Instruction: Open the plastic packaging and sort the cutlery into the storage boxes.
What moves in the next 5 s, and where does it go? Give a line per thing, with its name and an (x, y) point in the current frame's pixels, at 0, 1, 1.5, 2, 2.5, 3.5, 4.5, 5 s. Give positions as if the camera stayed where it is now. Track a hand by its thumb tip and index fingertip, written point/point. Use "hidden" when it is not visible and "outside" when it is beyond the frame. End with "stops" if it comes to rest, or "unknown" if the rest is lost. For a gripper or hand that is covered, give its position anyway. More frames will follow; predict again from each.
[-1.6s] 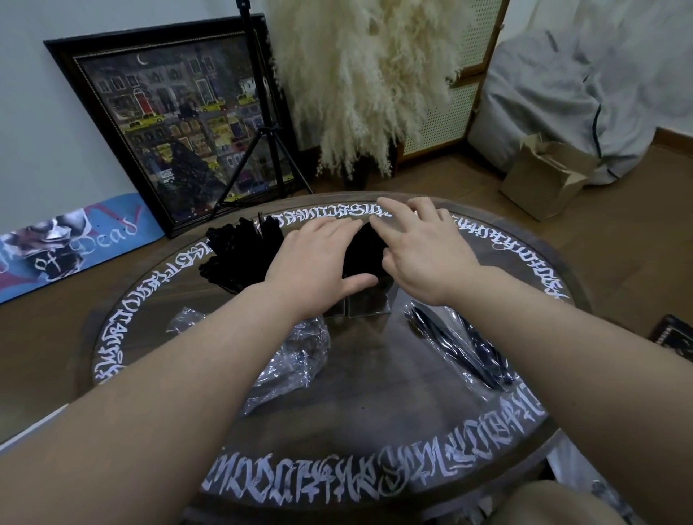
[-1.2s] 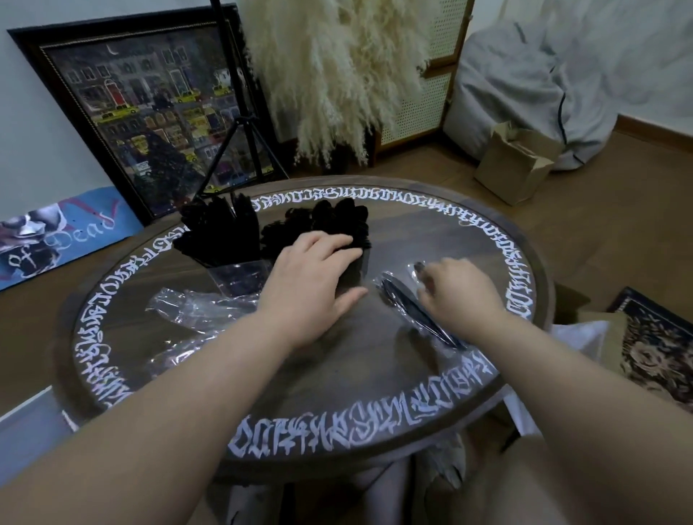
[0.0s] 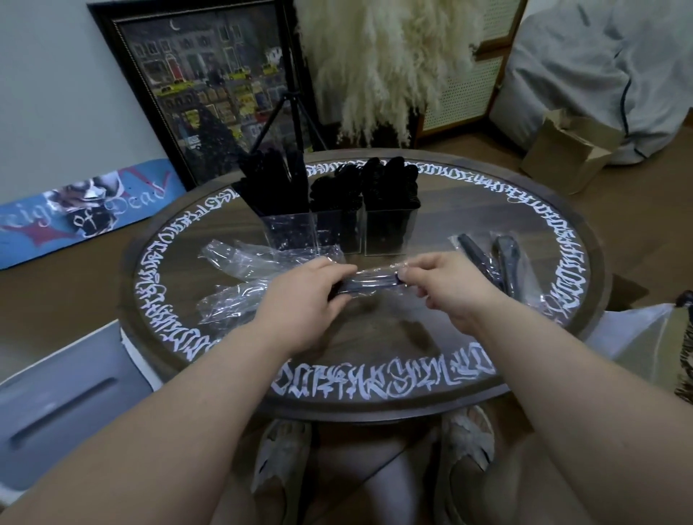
clear plastic cutlery packet: (363, 283) (327, 279) (329, 275) (327, 283) (326, 278) (326, 278) (318, 272) (327, 274)
left hand: (353, 288)/(357, 254) (325, 280)/(326, 279) (325, 285)/(320, 288) (340, 289)/(348, 255) (334, 288)/(345, 251) (331, 286)/(345, 246) (314, 282)/(316, 274) (313, 272)/(330, 265)
right hand: (397, 270)/(393, 270) (353, 281)/(357, 275) (350, 282)/(353, 284) (330, 270)/(353, 248) (339, 256)/(340, 259) (337, 260)/(343, 257) (356, 248)/(341, 247) (355, 258)/(351, 257)

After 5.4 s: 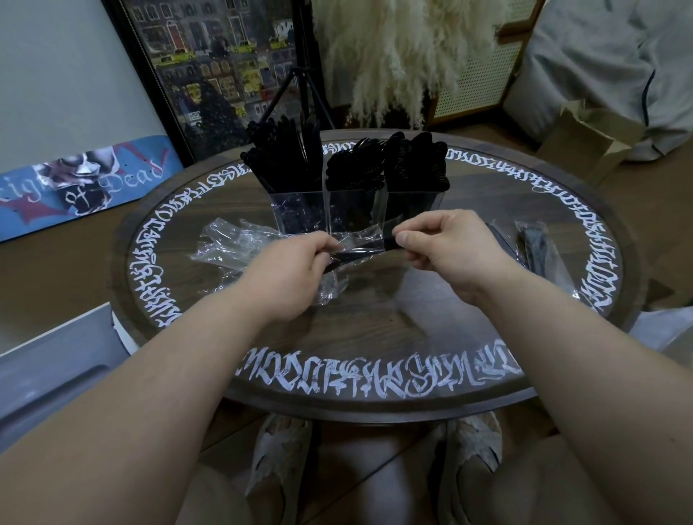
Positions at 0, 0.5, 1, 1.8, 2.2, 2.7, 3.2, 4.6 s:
clear plastic cutlery packet: (338, 263) (317, 289) (321, 295) (241, 291) (263, 289) (263, 289) (320, 290) (264, 215)
black plastic spoon: hidden (387, 279) (380, 298) (430, 272) (447, 263) (479, 251) (465, 239) (376, 125)
black plastic fork: hidden (384, 281) (378, 301) (432, 276) (447, 266) (475, 251) (461, 239) (370, 130)
black plastic knife: hidden hidden hidden (398, 296) (413, 308) (448, 270) (390, 240) (257, 102)
left hand: (328, 248)/(341, 240) (307, 269)/(308, 235) (330, 307)/(342, 283) (372, 266)/(377, 254) (411, 293)/(424, 292) (439, 257)/(442, 255) (349, 225)/(350, 220) (245, 35)/(259, 27)
right hand: (398, 234)/(394, 235) (433, 263)/(432, 274) (390, 296)/(390, 291) (422, 273)/(420, 265) (456, 274)/(445, 272) (460, 274)/(462, 276) (439, 264)/(448, 268) (388, 133)/(376, 138)

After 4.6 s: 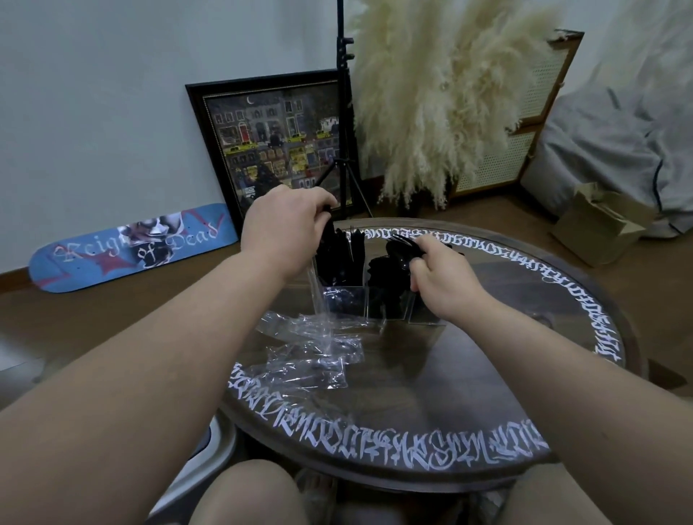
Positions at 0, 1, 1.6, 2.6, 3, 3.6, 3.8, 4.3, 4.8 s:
clear plastic cutlery packet: (318, 303) (334, 355) stops
black plastic spoon: (409, 254) (353, 251) (345, 252) (399, 278) (430, 303) (472, 269) (478, 263) (475, 218) (443, 261)
black plastic fork: (405, 258) (350, 256) (341, 256) (395, 282) (415, 274) (387, 249) (389, 270) hidden hidden
black plastic knife: (328, 240) (328, 269) (322, 272) hidden hidden hidden hidden hidden hidden
left hand: (326, 204)/(333, 194) (326, 276)/(337, 241) (309, 266)/(317, 258) (365, 301)/(366, 269) (401, 267)/(405, 264) (389, 216)/(390, 214) (389, 250)/(379, 258) (441, 275)/(432, 237) (440, 276)/(431, 238)
right hand: (418, 260)/(410, 264) (339, 264)/(342, 247) (336, 262)/(336, 263) (401, 274)/(397, 283) (415, 271)/(405, 284) (476, 238)/(468, 241) (494, 232)/(491, 216) (510, 181)/(503, 181) (456, 253)/(453, 253)

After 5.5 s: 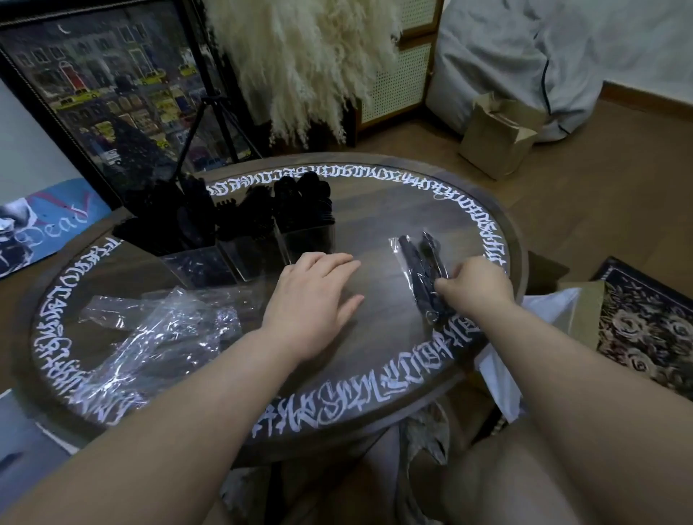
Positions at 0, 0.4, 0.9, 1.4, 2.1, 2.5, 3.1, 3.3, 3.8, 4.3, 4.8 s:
clear plastic cutlery packet: (437, 271) (381, 291) (263, 333) (219, 345) (212, 334) (203, 326) (215, 328) (209, 331) (205, 335) stops
left hand: (357, 299)/(351, 266) (367, 295)/(364, 247) (276, 324)/(260, 277) (249, 321)/(235, 321) (244, 305)/(246, 294) (229, 303)/(234, 288) (235, 305)/(241, 293) (236, 313)/(242, 299) (223, 306)/(228, 274) (193, 307)/(201, 309) (202, 315)/(208, 312)
right hand: (437, 282)/(451, 296) (389, 285)/(386, 274) (311, 299)/(306, 297) (278, 307)/(273, 305) (269, 311)/(273, 316) (297, 285)/(298, 281) (292, 288)/(282, 286) (286, 292)/(274, 291) (293, 289)/(284, 291) (302, 289)/(291, 286) (301, 292)/(292, 285)

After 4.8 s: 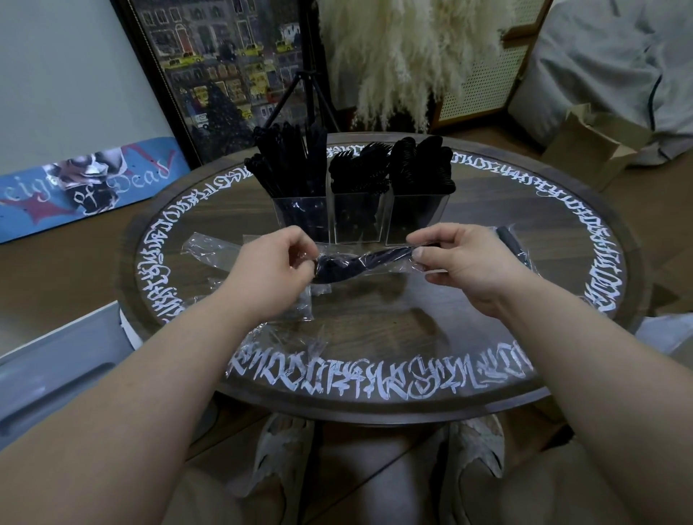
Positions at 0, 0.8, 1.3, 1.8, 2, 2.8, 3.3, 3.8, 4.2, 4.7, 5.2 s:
clear plastic cutlery packet: (357, 263) (361, 297) (399, 295) (339, 273) stops
black plastic spoon: hidden (421, 290) (434, 292) (441, 261) (428, 262) (445, 180) (465, 110) (428, 127) (442, 92) (467, 107) (497, 67)
black plastic fork: hidden (426, 293) (433, 297) (441, 277) (427, 278) (416, 241) (401, 175) (375, 186) (342, 44) (355, 159) hidden
black plastic knife: hidden hidden hidden (457, 297) (435, 299) (375, 254) (309, 137) hidden hidden hidden hidden
left hand: (309, 261)/(316, 259) (346, 300)/(343, 274) (395, 317)/(408, 283) (421, 260)/(421, 250) (420, 253)/(411, 257) (375, 201)/(374, 171) (311, 87)/(306, 73) (372, 140)/(381, 120) outside (350, 130)/(346, 143) (435, 166)/(430, 126)
right hand: (411, 256)/(407, 246) (407, 293)/(398, 264) (438, 298)/(445, 291) (428, 274)/(426, 275) (411, 272)/(414, 286) (411, 188)/(413, 184) (438, 118)/(446, 130) (397, 145)/(400, 143) (445, 87)/(438, 116) (474, 91)/(467, 90) (542, 10)/(526, 6)

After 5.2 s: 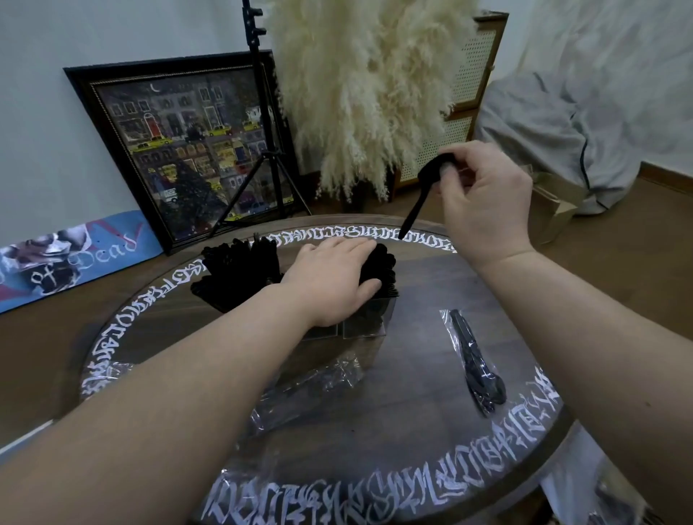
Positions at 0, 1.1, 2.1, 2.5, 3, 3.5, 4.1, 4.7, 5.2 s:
clear plastic cutlery packet: (474, 363) (474, 363) (341, 395) (307, 404) (301, 397) (300, 388) (305, 393) (306, 386) (303, 396)
black plastic spoon: (422, 195) (385, 260) stops
left hand: (378, 276)/(373, 234) (388, 307)/(379, 266) (331, 390)/(320, 346) (294, 384)/(293, 351) (300, 382)/(306, 369) (298, 368)/(300, 355) (305, 385)/(299, 382) (295, 371)/(307, 353) (304, 373)/(309, 349)
right hand: (449, 163)/(437, 155) (455, 300)/(462, 268) (374, 362)/(380, 329) (346, 370)/(349, 365) (338, 372)/(338, 373) (336, 370)/(340, 374) (344, 353)/(346, 358) (352, 351)/(351, 355) (333, 350)/(338, 354)

